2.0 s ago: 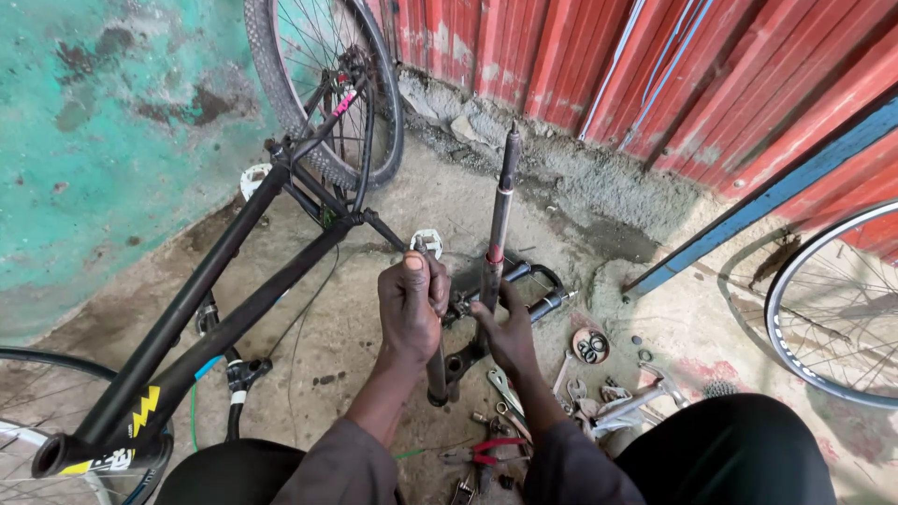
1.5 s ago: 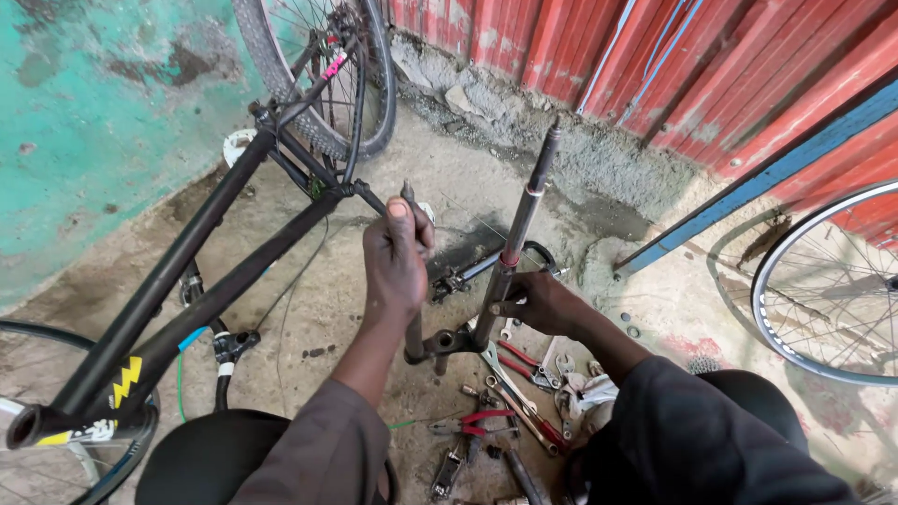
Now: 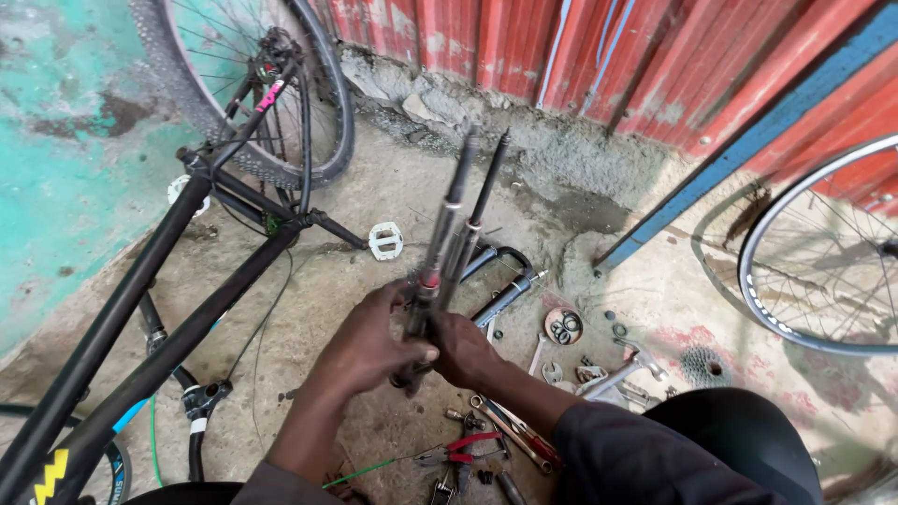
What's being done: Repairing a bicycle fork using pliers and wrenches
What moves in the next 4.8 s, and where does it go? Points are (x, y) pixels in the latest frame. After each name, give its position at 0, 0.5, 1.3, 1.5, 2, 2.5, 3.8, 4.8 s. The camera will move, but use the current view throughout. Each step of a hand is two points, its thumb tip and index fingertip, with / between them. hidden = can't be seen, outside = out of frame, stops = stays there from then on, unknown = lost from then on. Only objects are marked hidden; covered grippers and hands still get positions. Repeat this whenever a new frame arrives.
bicycle suspension fork upper assembly: (438, 281) (451, 278) (712, 346) (731, 352) (678, 346) (393, 246) (403, 308) (423, 304)
silver open-ended wrench: hidden hidden outside outside outside (728, 336) (480, 242) (437, 244)
black fork rod end piece: (462, 166) (463, 154) hidden hidden hidden outside (380, 195) (439, 206)
left hand: (425, 362)/(404, 289) (444, 286)/(437, 305) (711, 284)/(694, 295) (717, 277)/(700, 305) (658, 271)/(646, 292) (391, 255)/(384, 294) (399, 329)/(404, 341) (431, 338)/(418, 362)
right hand: (407, 340)/(422, 345) (541, 305)/(515, 276) outside outside outside (730, 370)/(721, 341) (472, 255)/(487, 272) (465, 252)/(462, 254)

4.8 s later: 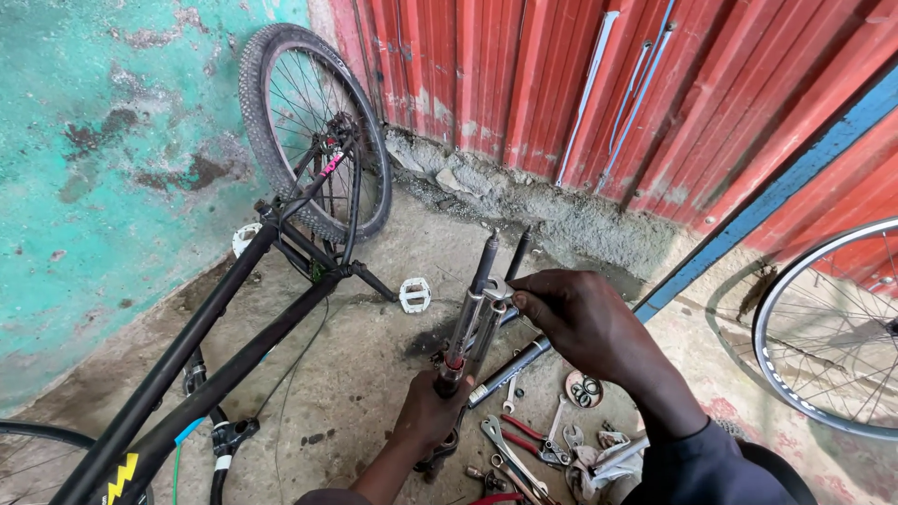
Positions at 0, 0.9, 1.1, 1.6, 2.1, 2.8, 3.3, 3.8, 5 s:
bicycle suspension fork upper assembly: (464, 351) (463, 362) (463, 364) (461, 362) (458, 362) (460, 377) (438, 344) (401, 322) (418, 327)
silver open-ended wrench: (505, 292) (493, 308) (481, 313) (488, 312) (478, 305) (515, 341) hidden hidden (437, 502)
red-handled combination pliers: (494, 499) (494, 499) (494, 499) (494, 499) (494, 499) (494, 499) (494, 499) (483, 480) (337, 430)
black fork rod end piece: (484, 264) (480, 274) (482, 273) (483, 267) (469, 264) (468, 258) (444, 231) (363, 207) (427, 277)
left hand: (470, 384)/(456, 405) (463, 394)/(457, 408) (462, 392)/(455, 404) (464, 393)/(453, 406) (463, 396)/(452, 411) (456, 396)/(449, 427) (450, 380)/(445, 400) (406, 333)/(410, 354) (454, 350)/(453, 344)
right hand: (520, 301)/(515, 304) (499, 308)/(504, 324) (491, 314)/(492, 324) (502, 311)/(498, 303) (487, 322)/(468, 303) (501, 353)/(486, 367) (508, 498)/(511, 478) (535, 496)/(551, 504) (465, 408)/(456, 470)

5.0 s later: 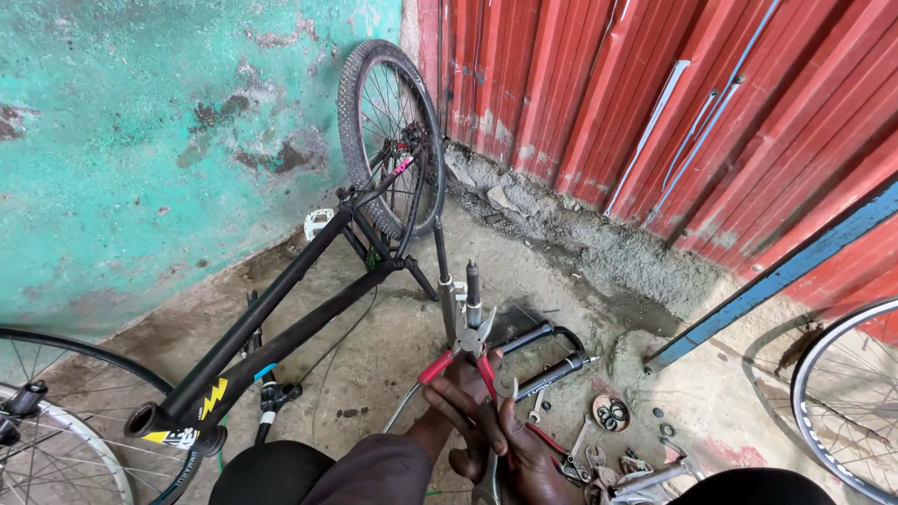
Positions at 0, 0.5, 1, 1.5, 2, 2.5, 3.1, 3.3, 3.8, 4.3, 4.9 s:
bicycle suspension fork upper assembly: (457, 330) (461, 328) (465, 323) (461, 325) (452, 334) (447, 353) (468, 353) (481, 349) (471, 357) (474, 361) (495, 356)
silver open-ended wrench: (491, 470) (497, 451) (501, 441) (505, 446) (519, 444) (542, 478) (591, 385) (602, 383) (676, 439) (595, 297) (571, 283)
red-handled combination pliers: (467, 356) (496, 347) (508, 346) (513, 349) (505, 359) (521, 355) (548, 334) (570, 326) (552, 322) (553, 318) (565, 312)
black fork rod end piece: (473, 283) (487, 285) (490, 281) (483, 278) (473, 280) (505, 268) (545, 252) (579, 246) (555, 237) (547, 245) (556, 250)
left hand: (491, 356)/(488, 351) (490, 359)/(488, 358) (481, 363)/(483, 364) (483, 355)/(487, 357) (447, 340)/(499, 364) (508, 337)/(529, 361) (539, 344)/(538, 335) (556, 368)/(581, 367) (534, 333)/(592, 357) (522, 334)/(586, 358) (562, 357)/(596, 365)
right hand: (515, 397)/(502, 452) (529, 397)/(505, 448) (534, 391)/(510, 434) (534, 395)/(513, 440) (533, 388)/(513, 441) (585, 386)/(546, 454) (575, 392)/(555, 417) (588, 390)/(565, 415) (697, 395)/(647, 400) (617, 318)/(605, 297) (598, 321)/(592, 290)

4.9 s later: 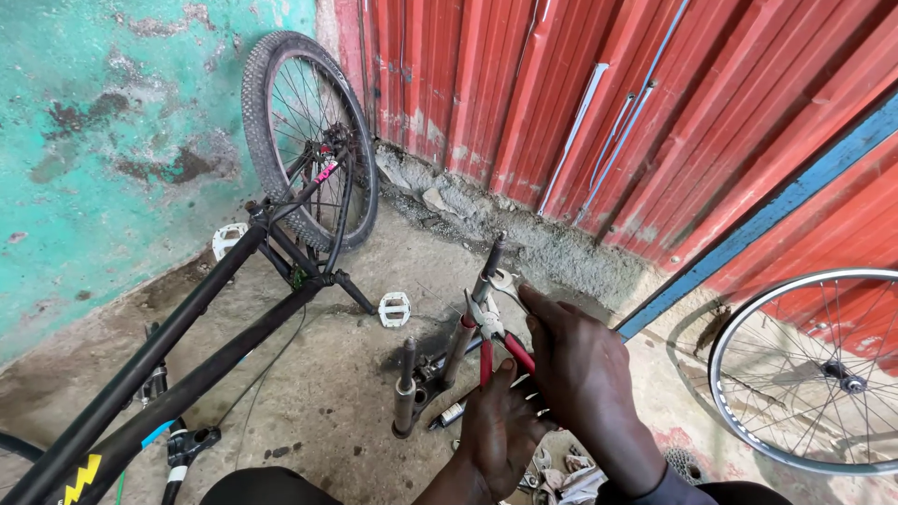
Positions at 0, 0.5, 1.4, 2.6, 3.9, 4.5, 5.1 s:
bicycle suspension fork upper assembly: (438, 368) (451, 366) (455, 377) (464, 378) (463, 375) (446, 394) (450, 367)
silver open-ended wrench: (509, 288) (510, 292) (518, 295) (564, 272) (594, 287) (575, 286) (554, 286)
red-handled combination pliers: (494, 338) (496, 334) (507, 346) (535, 375) (540, 366) (563, 410) (499, 343)
black fork rod end piece: (494, 254) (501, 258) (523, 269) (572, 292) (573, 288) (545, 266) (511, 258)
left hand: (506, 362)/(539, 367) (513, 359)/(549, 352) (518, 368)/(561, 363) (538, 393)/(574, 415) (547, 390)/(579, 411) (542, 376)/(568, 396) (510, 361)/(541, 370)
right hand: (538, 325)/(531, 293) (530, 335)/(530, 298) (531, 320)/(531, 298) (560, 222)/(563, 225) (624, 249)/(614, 247) (420, 345)/(446, 351) (599, 306)/(616, 281)

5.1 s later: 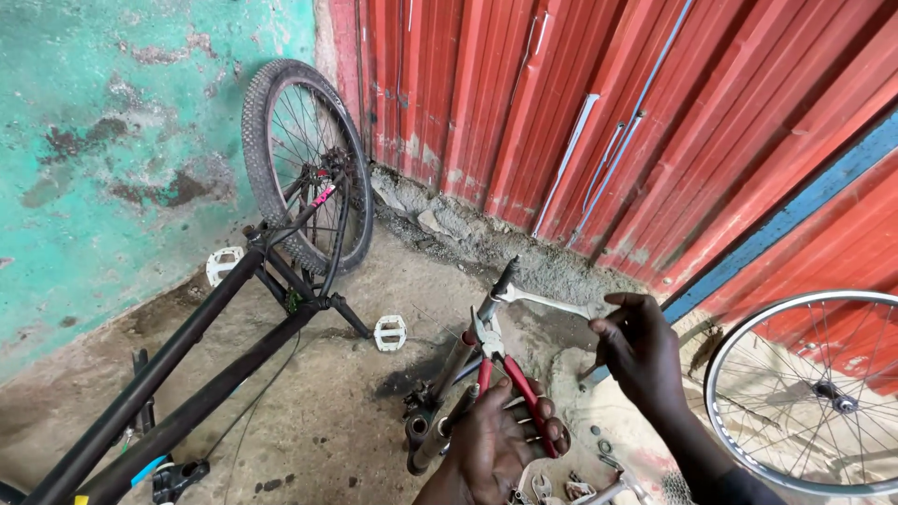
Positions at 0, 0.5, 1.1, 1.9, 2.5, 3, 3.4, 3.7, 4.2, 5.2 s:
bicycle suspension fork upper assembly: (446, 386) (460, 390) (444, 385) (467, 397) (454, 387) (460, 384) (459, 387) (459, 385) (461, 386) (462, 392)
silver open-ended wrench: (550, 303) (518, 273) (523, 303) (546, 283) (548, 310) (573, 285) (555, 288) (556, 292) (555, 301) (565, 308)
red-handled combination pliers: (495, 361) (522, 384) (496, 354) (543, 392) (523, 355) (525, 367) (508, 372) (511, 373) (510, 377) (516, 382)
black fork rod end piece: (507, 275) (549, 303) (507, 269) (586, 314) (545, 272) (550, 287) (534, 292) (537, 292) (537, 295) (549, 301)
left hand: (506, 379)/(538, 388) (533, 407)/(562, 423) (507, 373)/(537, 379) (551, 419)/(582, 434) (535, 383)/(562, 387) (529, 396)/(558, 407) (514, 394)/(545, 409) (513, 393)/(551, 406) (512, 395)/(546, 408) (514, 401)/(554, 417)
right hand: (594, 324)/(611, 298) (508, 226)/(487, 212) (555, 349)/(545, 334) (525, 235)/(500, 221) (578, 371)/(571, 351) (609, 272)/(607, 259) (588, 269)/(576, 259) (586, 278)/(574, 268) (584, 289)/(570, 280) (588, 298)/(578, 294)

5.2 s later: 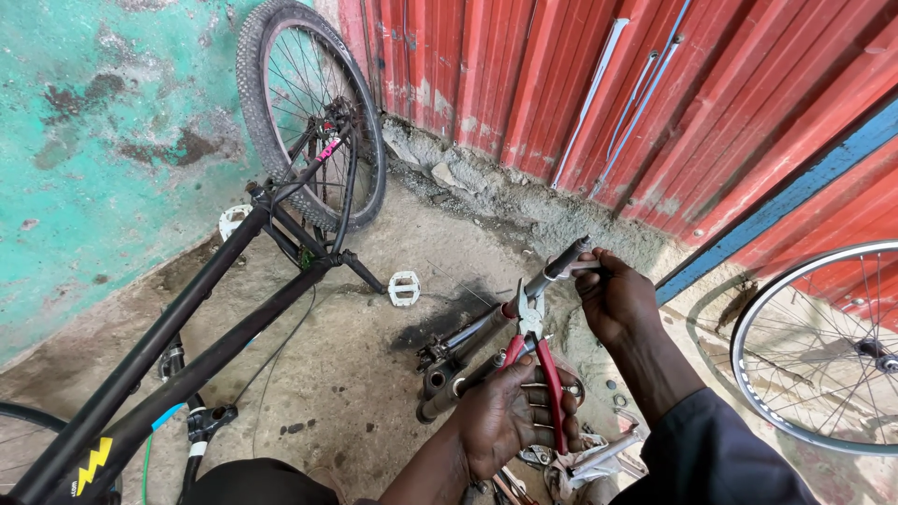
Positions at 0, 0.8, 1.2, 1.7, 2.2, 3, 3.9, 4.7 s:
bicycle suspension fork upper assembly: (474, 351) (471, 352) (472, 352) (469, 352) (474, 352) (473, 354) (473, 351) (407, 341)
silver open-ended wrench: (585, 265) (588, 263) (597, 262) (555, 281) (588, 267) (579, 298) (495, 339) hidden
black fork rod end piece: (567, 257) (566, 259) (573, 259) (556, 257) (574, 262) (554, 263) (544, 235) hidden
left hand: (527, 360)/(570, 376) (524, 357)/(570, 375) (518, 352)/(558, 362) (515, 358)/(526, 352) (520, 357)/(542, 380) (511, 362)/(521, 360) (470, 433)/(445, 387) (386, 351)/(391, 370)
right hand: (610, 254)/(599, 250) (616, 242)/(606, 245) (633, 245)/(619, 237) (587, 252)/(570, 259) (618, 247)/(600, 257) (564, 289)/(544, 300) (500, 299)/(507, 314) (478, 477)/(474, 469)

